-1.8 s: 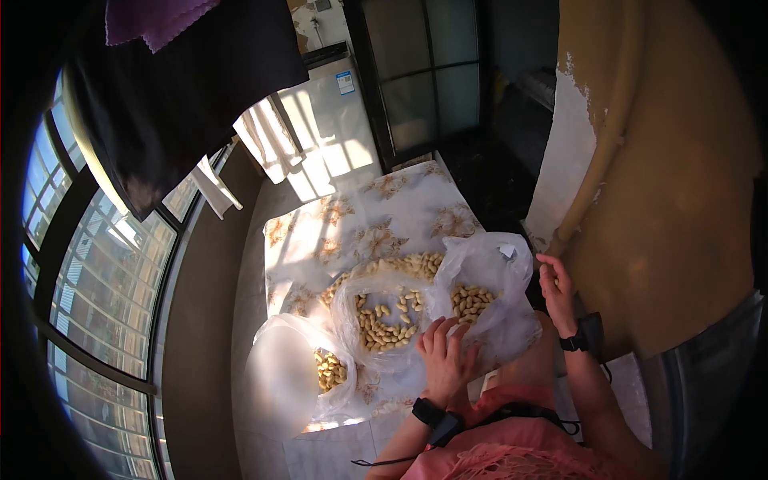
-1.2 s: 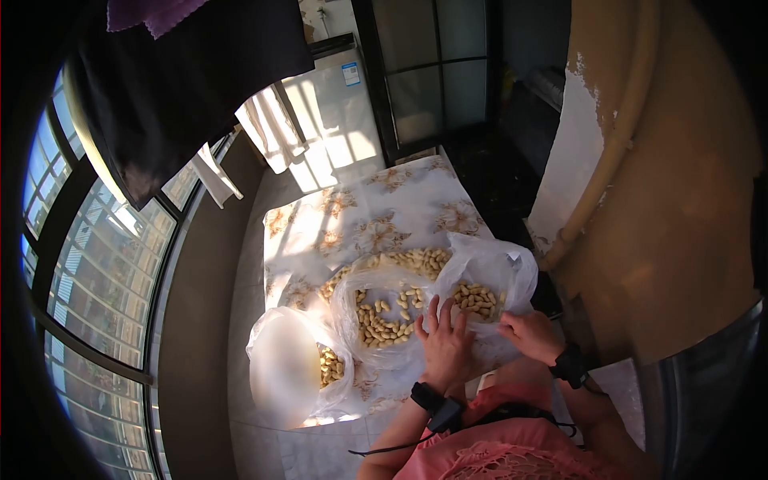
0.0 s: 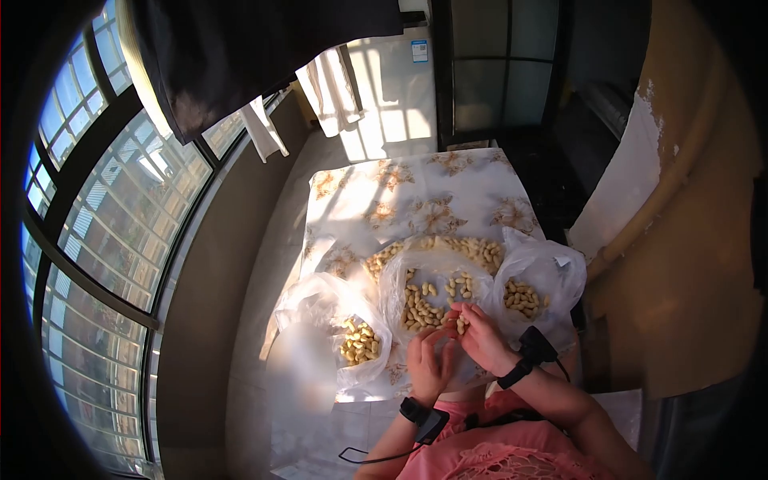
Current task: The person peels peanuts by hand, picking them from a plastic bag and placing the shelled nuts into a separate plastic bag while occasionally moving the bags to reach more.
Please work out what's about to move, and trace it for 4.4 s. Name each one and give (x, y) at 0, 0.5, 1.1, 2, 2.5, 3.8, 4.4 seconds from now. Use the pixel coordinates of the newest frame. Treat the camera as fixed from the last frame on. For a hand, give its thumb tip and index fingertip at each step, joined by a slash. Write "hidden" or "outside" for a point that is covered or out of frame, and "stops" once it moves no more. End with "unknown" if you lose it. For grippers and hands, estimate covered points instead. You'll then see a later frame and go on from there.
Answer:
peanut in shell: (461, 328) (454, 332) (452, 330) (450, 328) (452, 331) hidden (445, 344)
left hand: (449, 343)/(440, 331) (458, 341)/(447, 333) (460, 343)/(453, 338) (458, 345)/(450, 335) (461, 343)/(454, 333) (460, 348)/(454, 338) (450, 347)/(440, 344)
right hand: (464, 307)/(454, 307) (472, 312)/(451, 312) (463, 326)/(451, 318) (457, 333)/(451, 323) (462, 333)/(450, 326) (447, 392)/(463, 384) (469, 352)/(475, 350)

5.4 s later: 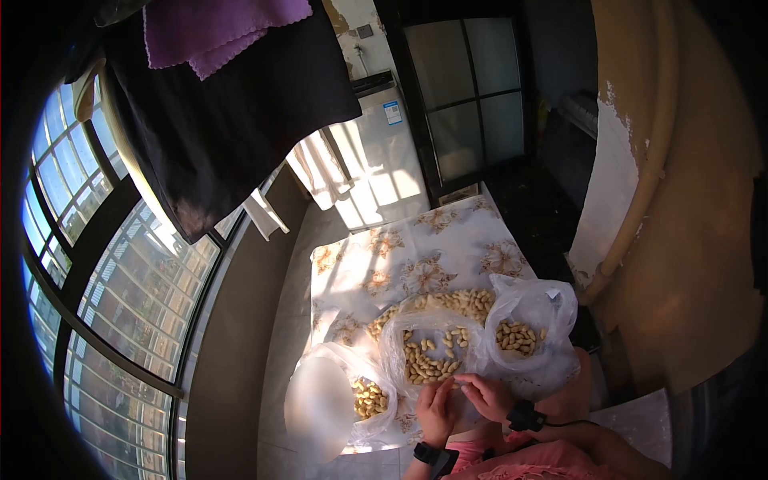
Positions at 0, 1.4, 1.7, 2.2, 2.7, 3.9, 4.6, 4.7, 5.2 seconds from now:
peanut in shell: (455, 384) (454, 391) (454, 391) (454, 391) (454, 389) (362, 409) hidden hidden hidden
left hand: (449, 396)/(451, 379) (455, 392)/(448, 391) (454, 390)/(447, 392) (455, 391)/(448, 392) (451, 392)/(446, 390) (366, 414)/(363, 414) (383, 415)/(378, 411) (410, 409)/(408, 406) (460, 392)/(456, 388)

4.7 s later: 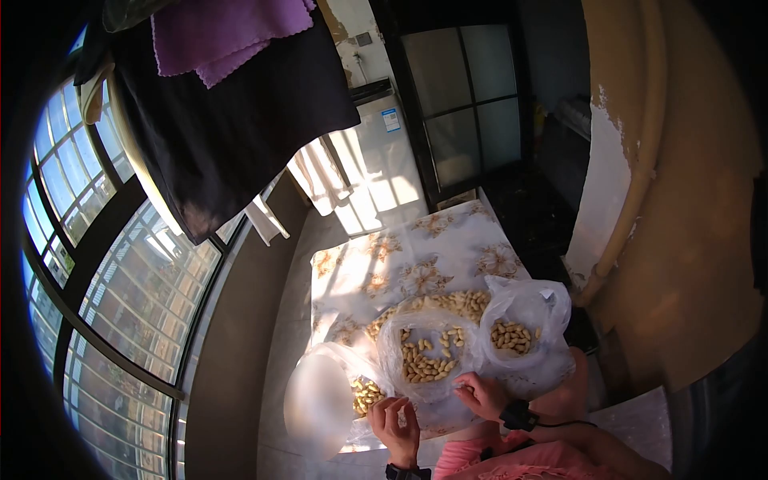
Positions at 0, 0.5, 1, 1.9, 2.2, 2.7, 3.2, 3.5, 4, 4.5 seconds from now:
left hand: (407, 405)/(405, 402) (456, 389)/(452, 385) (457, 389)/(452, 385) (445, 394)/(442, 387) (451, 395)/(443, 390) (449, 394)/(442, 389) (443, 395)/(442, 387) stops

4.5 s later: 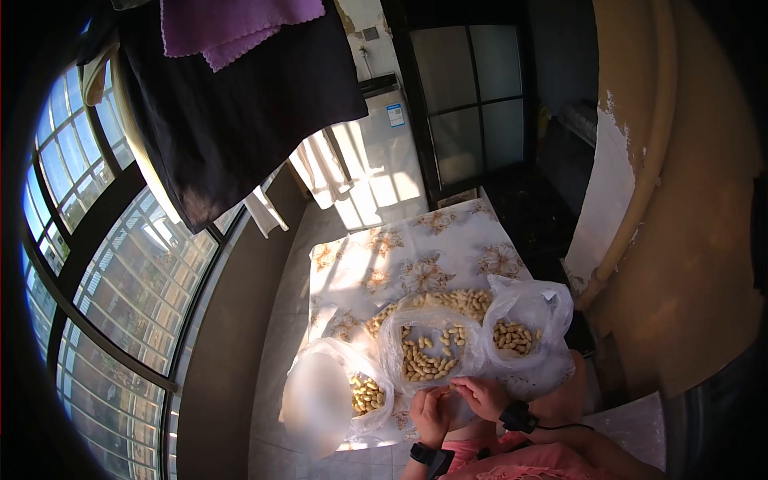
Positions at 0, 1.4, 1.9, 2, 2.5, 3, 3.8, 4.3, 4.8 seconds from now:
peanut in shell: (450, 388) (510, 359) hidden hidden hidden hidden hidden hidden hidden
left hand: (443, 396)/(444, 389) (502, 367)/(504, 358) (477, 381)/(471, 372) (478, 388)/(471, 381) (478, 393)/(473, 386) (451, 383)/(448, 381) stops
right hand: (458, 389)/(453, 381) (476, 398)/(472, 386) (468, 383)/(466, 360) (469, 386)/(466, 362) (464, 391)/(462, 365) (459, 389)/(462, 383) (460, 388)/(462, 382) (463, 383)/(462, 380) (465, 382)/(461, 380)

